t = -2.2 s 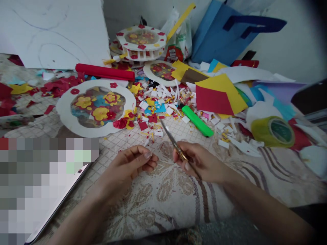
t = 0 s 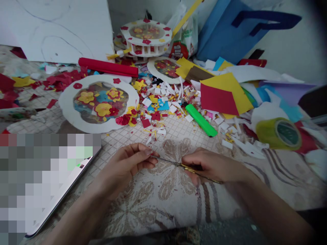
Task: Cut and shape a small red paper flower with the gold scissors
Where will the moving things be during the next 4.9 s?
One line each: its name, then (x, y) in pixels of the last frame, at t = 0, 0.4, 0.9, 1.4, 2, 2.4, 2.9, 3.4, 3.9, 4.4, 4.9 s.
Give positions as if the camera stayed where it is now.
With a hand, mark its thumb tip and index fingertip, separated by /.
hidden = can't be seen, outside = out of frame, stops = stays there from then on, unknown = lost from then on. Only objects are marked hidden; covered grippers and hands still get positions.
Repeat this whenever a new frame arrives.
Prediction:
gold scissors: (183, 166) (182, 164) (179, 161) (182, 157) (181, 160) (180, 160) (180, 162) stops
small red paper flower: (153, 154) (153, 154) (152, 152) (148, 143) (150, 142) (151, 142) (151, 143) stops
left hand: (153, 150)/(151, 153) (154, 151)/(152, 154) (153, 149)/(151, 153) (147, 144)/(146, 148) (149, 146)/(147, 145) (150, 148)/(148, 144) (151, 149)/(148, 146) (151, 148)/(147, 145) stops
right hand: (183, 181)/(198, 178) (183, 175)/(193, 180) (178, 175)/(190, 171) (179, 167)/(192, 170) (181, 171)/(189, 175) (179, 177)/(186, 176) (178, 178)/(187, 178) (179, 178)/(189, 180) (180, 175)/(192, 178) (177, 177)/(189, 179) (175, 175)/(186, 178)

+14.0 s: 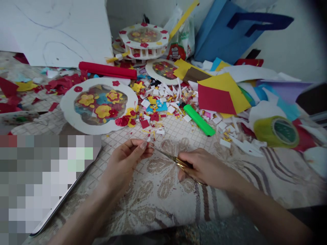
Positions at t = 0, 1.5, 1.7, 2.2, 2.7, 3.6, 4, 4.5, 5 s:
gold scissors: (177, 161) (179, 163) (178, 163) (179, 161) (180, 152) (182, 135) stops
small red paper flower: (149, 144) (150, 146) (150, 146) (150, 145) (146, 142) (152, 142) (153, 144) (154, 148) (154, 148)
left hand: (148, 144)/(147, 145) (151, 147)/(150, 149) (151, 147)/(150, 149) (150, 147)/(148, 149) (147, 144)/(145, 145) (150, 147)/(150, 147) (150, 149)/(150, 148) stops
right hand: (175, 169)/(186, 173) (176, 173)/(186, 178) (176, 171)/(186, 178) (175, 170)/(188, 174) (174, 160)/(187, 162) (169, 150)/(166, 148) (155, 148)/(156, 149) stops

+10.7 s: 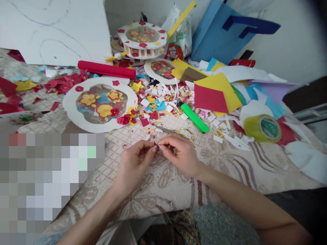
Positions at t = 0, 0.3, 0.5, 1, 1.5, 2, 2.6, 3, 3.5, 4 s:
small red paper flower: (156, 145) (156, 145) (155, 146) (155, 142) (125, 107) stops
small red paper square: (145, 122) (145, 122) (145, 122) (145, 122) (145, 122) (145, 122) (145, 122) (145, 122) (143, 120) (155, 145)
left hand: (157, 150)/(158, 150) (156, 150)/(158, 149) (155, 150)/(157, 150) (153, 144)/(154, 148) (152, 149)/(154, 147) (155, 154)/(160, 155) (155, 155)/(160, 156) (156, 157)/(162, 157) (156, 155)/(161, 154) (153, 147)/(152, 148)
right hand: (162, 146)/(158, 148) (163, 145)/(159, 146) (161, 147)/(158, 147) (160, 140)/(160, 143) (133, 106)/(134, 109) (145, 117)/(144, 119) (138, 112)/(138, 115) (138, 112)/(138, 114) (147, 122)/(145, 123) (154, 143)/(149, 139)

